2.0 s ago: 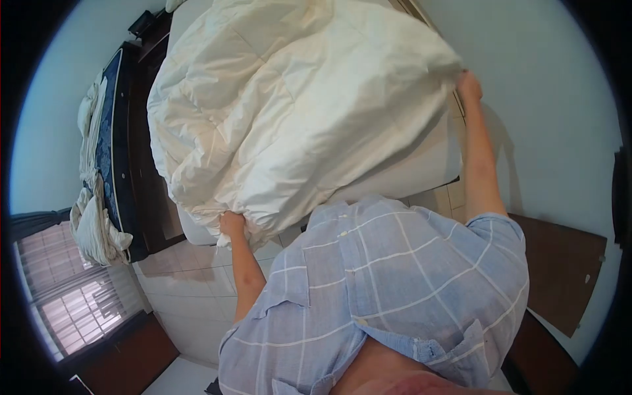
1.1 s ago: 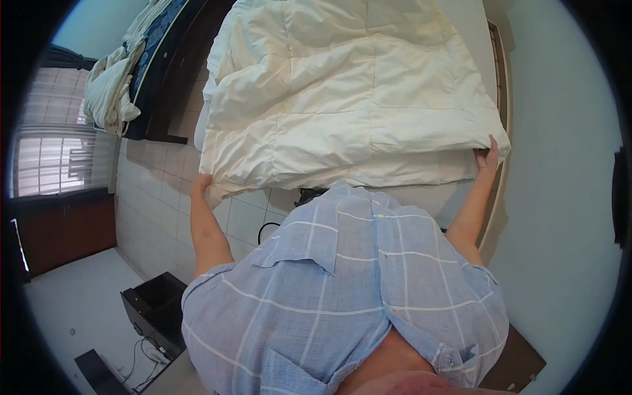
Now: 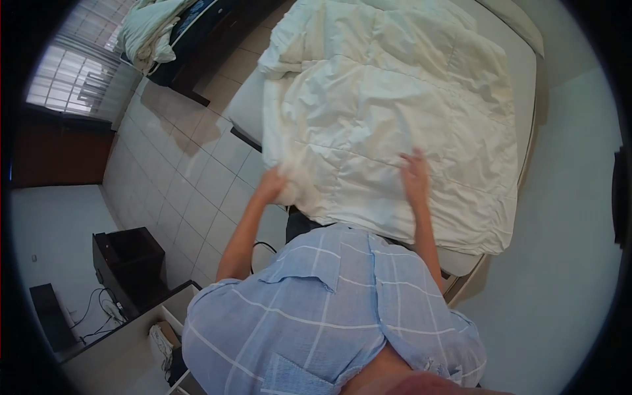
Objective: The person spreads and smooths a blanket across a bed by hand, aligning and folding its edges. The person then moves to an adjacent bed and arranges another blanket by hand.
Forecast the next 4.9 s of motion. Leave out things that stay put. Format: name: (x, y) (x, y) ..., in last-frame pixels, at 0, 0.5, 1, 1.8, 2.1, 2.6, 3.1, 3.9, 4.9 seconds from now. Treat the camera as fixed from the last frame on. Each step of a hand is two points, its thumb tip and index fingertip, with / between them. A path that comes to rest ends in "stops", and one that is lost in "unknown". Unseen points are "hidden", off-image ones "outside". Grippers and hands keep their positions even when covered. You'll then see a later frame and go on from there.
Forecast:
white quilted blanket: (390, 123) (344, 107) (341, 101) (384, 100) (394, 87) (309, 32) (365, 78) (328, 49) (338, 91)
left hand: (284, 178)/(282, 166) (265, 191)/(268, 184) (258, 104)/(273, 105) (279, 74)/(283, 76) (295, 53)/(293, 57) outside (263, 57)/(267, 60) (216, 5)/(223, 2) (206, 68)/(212, 66)
right hand: (402, 167)/(404, 155) (275, 153)/(279, 122) (392, 264)/(391, 232) (429, 269)/(442, 266) (369, 184)/(396, 165) (413, 112)/(428, 99) (341, 174)/(350, 166) (331, 145)/(360, 154) (418, 297)/(423, 306)

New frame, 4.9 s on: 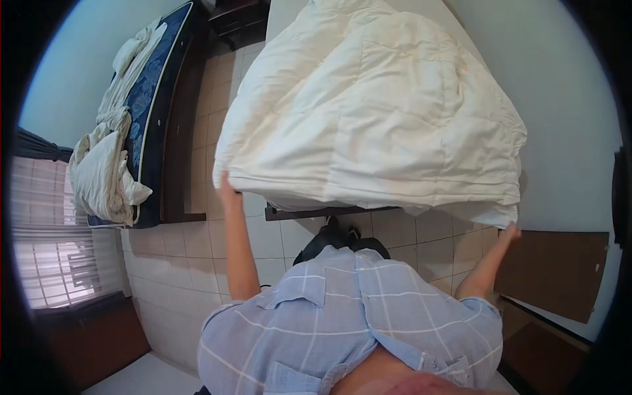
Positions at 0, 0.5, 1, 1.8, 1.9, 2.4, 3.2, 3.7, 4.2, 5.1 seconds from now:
white quilted blanket: (375, 114) (341, 119) (334, 110) (345, 84) (328, 69) (320, 49) (311, 14) (306, 38) (285, 44) (294, 76)
left hand: (224, 169)/(226, 165) (293, 210)/(305, 197) (177, 244)/(177, 234) (194, 139)/(201, 133) (204, 122)/(211, 117) (273, 31)/(279, 28) outside (279, 7)/(286, 2) (268, 76)/(274, 77) (275, 88)/(287, 92)
right hand: (509, 213)/(516, 215) (271, 151)/(280, 124) (315, 145)/(319, 136) (315, 139)/(316, 137) (291, 127)/(295, 131) (253, 81)/(265, 65) (345, 72)/(355, 75) (251, 72)/(257, 79) (247, 78)/(256, 71) (234, 170)/(246, 177)

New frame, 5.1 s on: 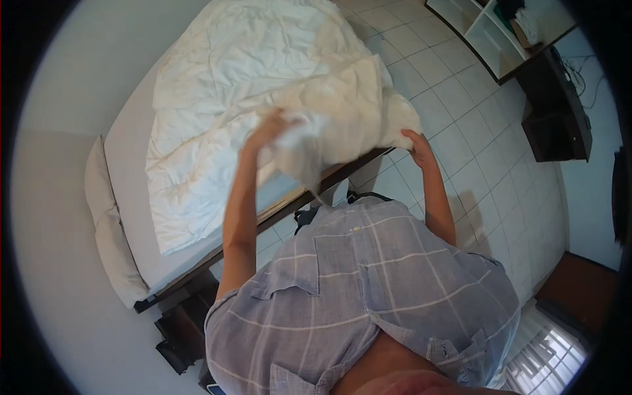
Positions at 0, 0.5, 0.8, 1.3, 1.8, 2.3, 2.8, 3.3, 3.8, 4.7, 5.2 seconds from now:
white quilted blanket: (272, 114) (264, 118) (271, 114) (271, 128) (278, 96) (270, 121) (237, 149) (223, 131) (206, 93) (235, 117) (253, 146)
left hand: (295, 123)/(293, 115) (261, 97)/(244, 96) (274, 81)/(261, 78) (380, 198)/(398, 187) (355, 75)/(355, 61) (387, 86)/(388, 70) (199, 223)/(189, 224) (176, 225)/(181, 233) (147, 167)/(152, 164) (180, 234)/(185, 230) (188, 272)/(183, 282)
right hand: (404, 131)/(400, 125) (401, 152)/(401, 143) (409, 161)/(412, 139) (417, 165)/(409, 166) (417, 193)/(417, 181) (425, 176)/(424, 167) (375, 153)/(374, 149) (352, 149)/(357, 143) (280, 77)/(271, 58) (397, 71)/(397, 73) (411, 135)/(412, 127)

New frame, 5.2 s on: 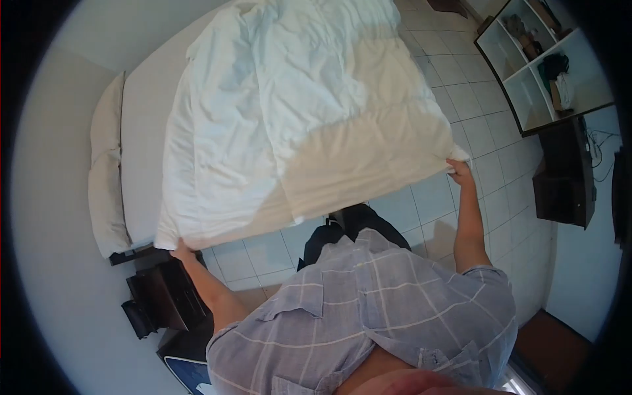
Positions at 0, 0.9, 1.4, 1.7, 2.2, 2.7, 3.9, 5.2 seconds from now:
white quilted blanket: (296, 123) (371, 73) (389, 46) (384, 27) outside outside outside outside
left hand: (181, 237)/(172, 246) (428, 88)/(418, 78) (428, 79)/(420, 75) (404, 31)/(400, 29) outside (390, 24)/(388, 30) outside outside
right hand: (446, 158)/(447, 151) (489, 199)/(485, 203) (590, 77)/(585, 77) (569, 37)/(567, 39) outside outside outside outside

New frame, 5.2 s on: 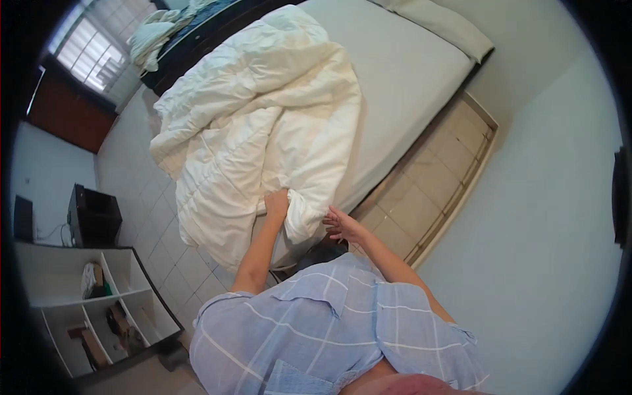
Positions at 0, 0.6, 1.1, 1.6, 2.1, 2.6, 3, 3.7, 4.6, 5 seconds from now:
white quilted blanket: (259, 133) (283, 97) (364, 97) (348, 92) (365, 91) (374, 78) (378, 86) (348, 109) (329, 135) (329, 121)
left hand: (284, 195)/(284, 193) (386, 134)/(378, 123) (456, 126)/(453, 113) (304, 155)/(295, 166) (371, 160)/(366, 169) (331, 126)/(326, 136) (346, 178)/(356, 186) (321, 215)/(323, 218) (312, 259)/(301, 256) (312, 245)/(298, 243)
right hand: (332, 206)/(324, 216) (391, 108)/(388, 112) (498, 75)/(498, 69) (402, 118)/(394, 99) (387, 172)/(386, 167) (427, 153)/(426, 154) (430, 170)/(427, 168) (375, 236)/(369, 235) (347, 246)/(336, 247) (396, 183)/(390, 181)

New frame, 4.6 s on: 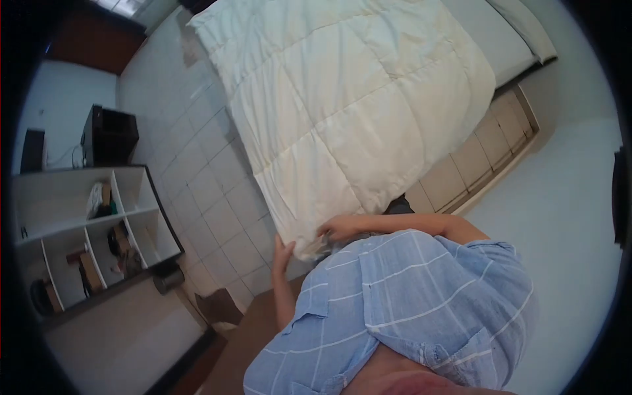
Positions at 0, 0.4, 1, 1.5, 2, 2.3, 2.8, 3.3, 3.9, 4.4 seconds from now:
white quilted blanket: (346, 109) (352, 89) (381, 60) (405, 62) (401, 80) (399, 86) (361, 97) (339, 106) (266, 83) (249, 76)
left hand: (294, 240)/(286, 233) (303, 219)/(290, 213) (292, 259)/(295, 256) (318, 245)/(311, 250) (329, 237)/(327, 239) (319, 233)/(314, 236) (308, 247)/(306, 244) (294, 192)/(283, 195) (283, 239)/(283, 236) (226, 253)/(228, 250)
right hand: (330, 239)/(320, 235) (409, 180)/(404, 174) (487, 79)/(496, 76) (524, 101)/(522, 107) (508, 95)/(509, 95) (483, 99)/(484, 83) (411, 140)/(407, 117) (403, 139)/(405, 119) (258, 182)/(251, 154) (271, 168)/(259, 144)

